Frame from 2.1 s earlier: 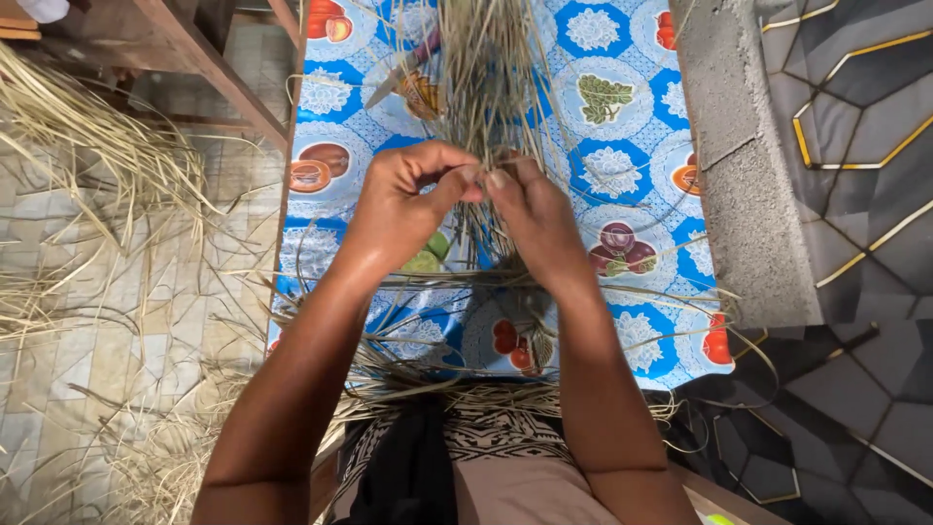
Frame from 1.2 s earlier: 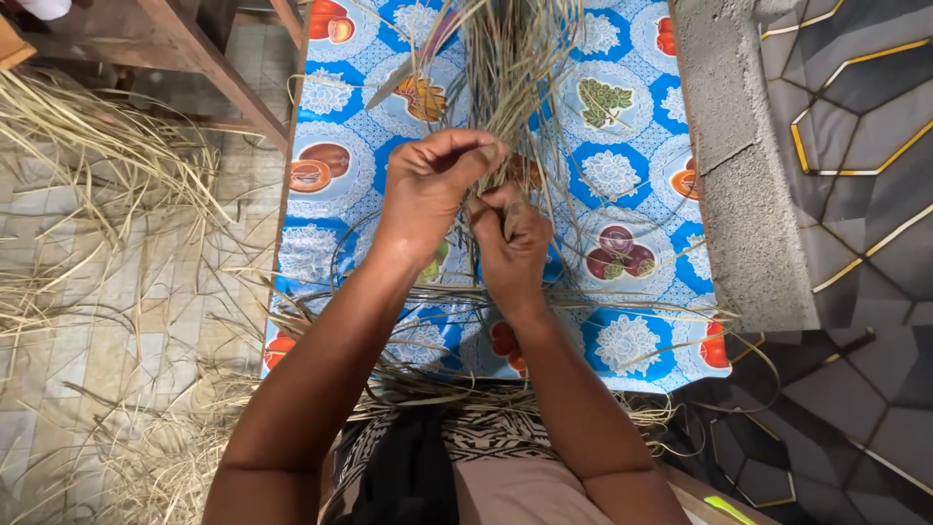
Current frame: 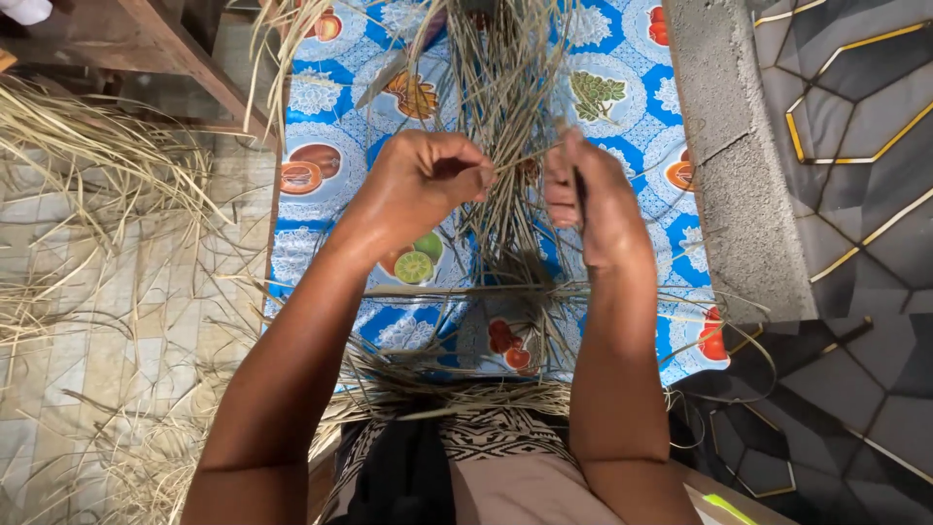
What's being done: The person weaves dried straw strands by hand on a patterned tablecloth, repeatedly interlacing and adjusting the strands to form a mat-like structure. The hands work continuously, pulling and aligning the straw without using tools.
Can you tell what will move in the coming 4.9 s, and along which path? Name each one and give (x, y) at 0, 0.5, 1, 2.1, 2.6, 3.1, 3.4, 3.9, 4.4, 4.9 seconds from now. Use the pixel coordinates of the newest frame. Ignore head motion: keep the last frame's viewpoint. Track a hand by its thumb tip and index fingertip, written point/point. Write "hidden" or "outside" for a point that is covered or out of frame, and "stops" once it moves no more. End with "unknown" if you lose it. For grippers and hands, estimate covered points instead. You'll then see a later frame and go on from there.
flat wooden scraper stick: (579, 197) (555, 215) (536, 230) hidden (550, 193) (486, 204) (468, 228) (399, 284) (511, 231) hidden
single dried straw strand: (522, 157) (499, 160) (493, 174) (480, 187) (480, 124) (464, 167) (451, 178) (418, 183) (489, 178) (488, 179)
left hand: (480, 177)/(495, 180) (470, 180)/(480, 179) (454, 187)/(468, 187) (468, 193)/(481, 195) (449, 164)/(460, 164) (469, 143)/(476, 131) (469, 137)/(476, 129) (442, 97)/(455, 94) (491, 164)/(503, 164) (469, 190)/(486, 193)
right hand: (571, 125)/(555, 178) (516, 173)/(508, 199) (523, 161)/(518, 196) (492, 179)/(478, 216) (518, 152)/(509, 177) (464, 189)/(456, 194) (445, 213)/(446, 236) (384, 296)/(394, 307) (490, 191)/(480, 212) (498, 164)/(504, 200)

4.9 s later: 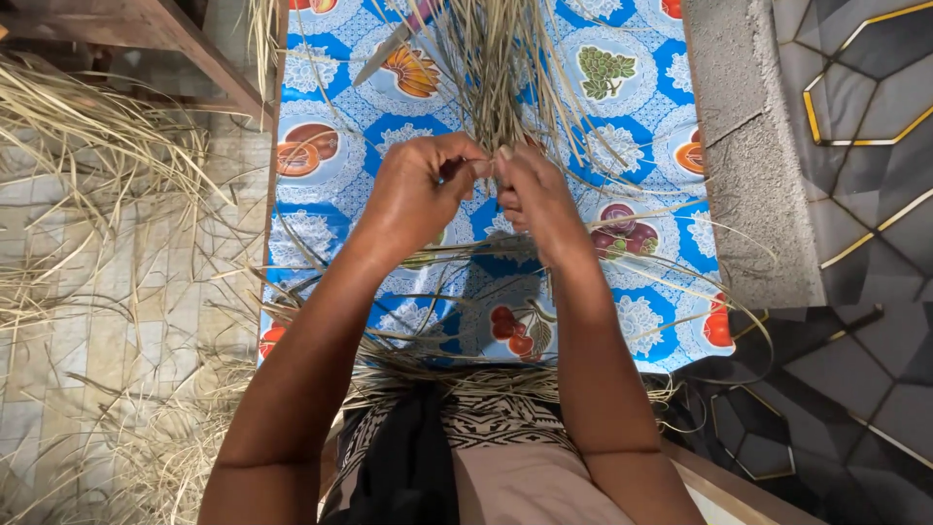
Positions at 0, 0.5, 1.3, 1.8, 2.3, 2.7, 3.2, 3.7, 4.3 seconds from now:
flat wooden scraper stick: hidden hidden (563, 220) (526, 187) (540, 201) (552, 213) (571, 231) hidden hidden
single dried straw strand: (491, 160) (491, 152) (440, 125) (485, 154) (465, 157) (471, 163) (438, 125) (441, 163) (456, 162)
left hand: (471, 172)/(489, 176) (487, 166)/(504, 156) (412, 150)/(420, 154) (474, 165)/(485, 170) (451, 163)/(462, 166) (459, 172)/(467, 178) (409, 156)/(420, 157) (413, 188)/(422, 194) (440, 173)/(449, 174)
right hand: (502, 144)/(507, 183) (499, 134)/(492, 169) (570, 116)/(538, 135) (507, 130)/(499, 130) (467, 146)/(483, 138) (480, 143)/(487, 185) (564, 129)/(517, 153) (564, 119)/(549, 67) (475, 135)/(468, 142)

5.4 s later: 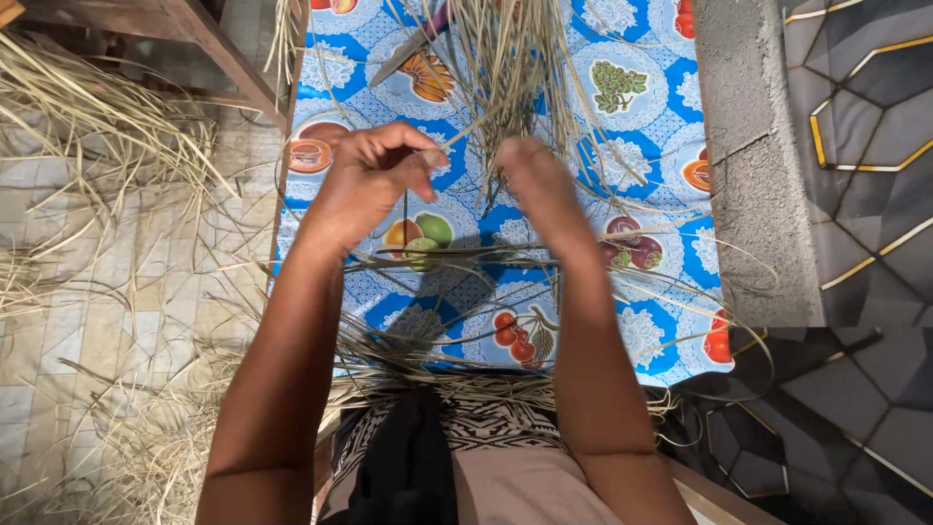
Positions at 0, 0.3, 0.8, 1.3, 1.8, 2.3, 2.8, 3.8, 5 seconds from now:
flat wooden scraper stick: hidden (558, 234) (523, 185) (801, 176) (573, 164) (640, 195) (591, 158) (530, 126) (511, 220)
single dried straw strand: (464, 134) (470, 147) (484, 144) (598, 135) (524, 118) (409, 185) hidden hidden hidden
single dried straw strand: hidden hidden hidden hidden hidden hidden hidden (489, 123) (458, 159)
left hand: (440, 159)/(448, 163) (434, 162)/(444, 167) (476, 154)/(481, 168) (397, 131)/(410, 144) (481, 130)/(508, 145) (399, 75)/(414, 97) (472, 190)/(448, 157) (457, 159)/(467, 152) (411, 173)/(416, 180)
right hand: (504, 143)/(495, 149) (534, 123)/(522, 153) (496, 127)/(489, 137) (788, 133)/(798, 132) (608, 98)/(549, 100) (620, 137)/(606, 169) (566, 92)/(566, 122) (540, 137)/(524, 159) (509, 133)/(499, 183)

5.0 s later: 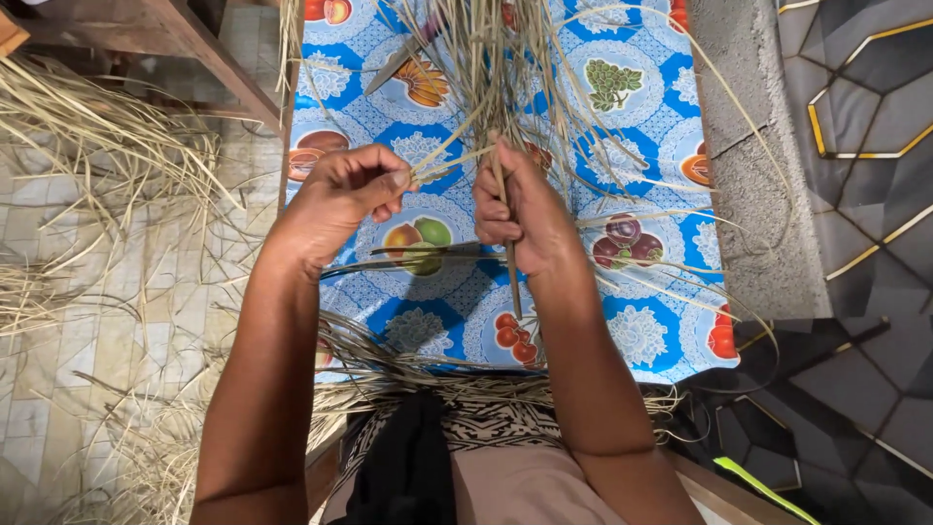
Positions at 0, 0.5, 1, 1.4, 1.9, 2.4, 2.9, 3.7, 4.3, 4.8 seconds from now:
flat wooden scraper stick: (506, 222) (509, 223) (511, 224) (514, 224) (515, 223) (516, 222) (538, 221) (547, 198) (507, 160) (566, 228)
single dried straw strand: (452, 163) (457, 158) (453, 174) (461, 169) (459, 169) (450, 166) (459, 140) (436, 186) (491, 146) (451, 155)
left hand: (405, 178)/(411, 185) (428, 164)/(453, 152) (444, 171)/(459, 184) (413, 187)/(427, 200) (441, 168)/(454, 176) (388, 186)/(401, 196) (414, 174)/(431, 176) (376, 222)/(398, 227) (480, 159)/(496, 171) (425, 171)/(441, 184)
right hand: (501, 135)/(493, 185) (470, 150)/(476, 194) (463, 163)/(462, 201) (506, 146)/(498, 193) (466, 155)/(469, 194) (518, 140)/(507, 182) (512, 163)/(487, 176) (528, 147)/(499, 117) (516, 155)/(492, 119) (540, 151)/(517, 166)

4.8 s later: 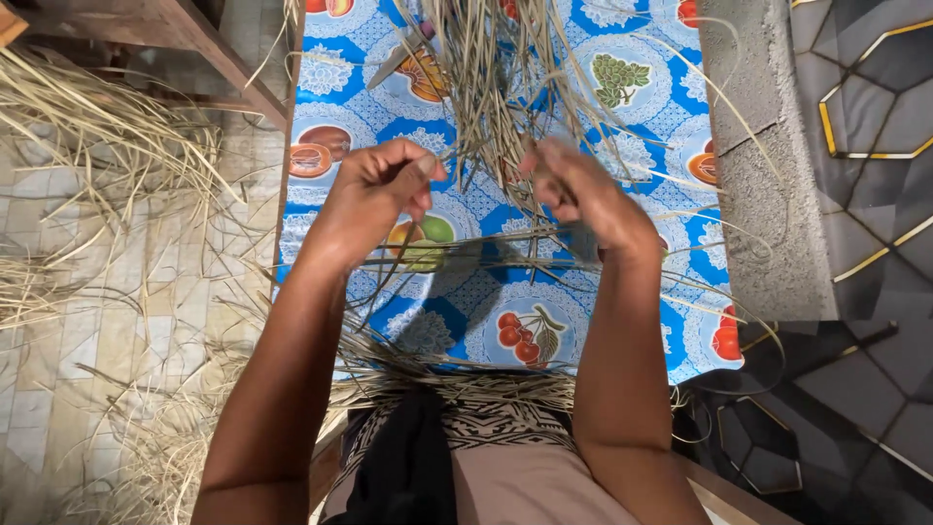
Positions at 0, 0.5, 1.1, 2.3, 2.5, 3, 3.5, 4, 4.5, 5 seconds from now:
flat wooden scraper stick: (571, 226) (549, 192) (518, 145) (518, 208) (517, 207) (549, 178) (497, 166) (492, 156) (553, 203) hidden
single dried straw strand: (455, 150) (468, 164) (492, 150) (485, 154) (492, 164) (496, 232) (476, 141) (466, 160) (479, 165) (478, 149)
left hand: (428, 166)/(444, 180) (459, 169)/(469, 184) (465, 169)/(478, 151) (471, 168)/(483, 172) (468, 184)/(482, 189) (455, 231)/(459, 246) (452, 161)/(465, 166) (456, 169)/(469, 172) (412, 196)/(424, 200) (468, 154)/(486, 156)
right hand: (546, 147)/(522, 161) (474, 154)/(466, 185) (517, 129)/(512, 170) (493, 152)/(488, 153) (505, 148)/(506, 158) (559, 113)/(567, 117) (499, 166)/(496, 191) (478, 150)/(470, 182) (540, 121)/(528, 160) (484, 145)/(476, 179)

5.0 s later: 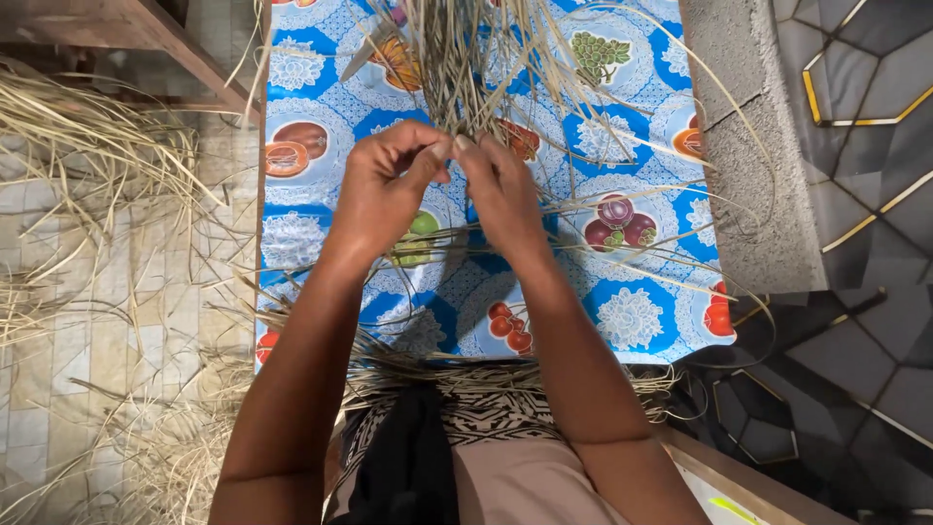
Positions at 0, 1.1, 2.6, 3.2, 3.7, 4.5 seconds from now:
flat wooden scraper stick: hidden (491, 209) (493, 199) (522, 190) (531, 181) hidden
single dried straw strand: (452, 141) (436, 155) (467, 167) (492, 145) (496, 144) (460, 141)
bundle of dried straw: (469, 61) (469, 61) (469, 61) (507, 81) (530, 71) (533, 81)
left hand: (442, 148)/(460, 149) (396, 175)/(408, 190) (436, 191)/(448, 206) (356, 220)/(372, 221) (477, 149)/(489, 173) (445, 142)/(455, 160)
right hand: (458, 137)/(454, 173) (470, 125)/(462, 169) (486, 140)/(486, 145) (525, 127)/(537, 141) (512, 132)/(519, 152) (472, 142)/(466, 168)

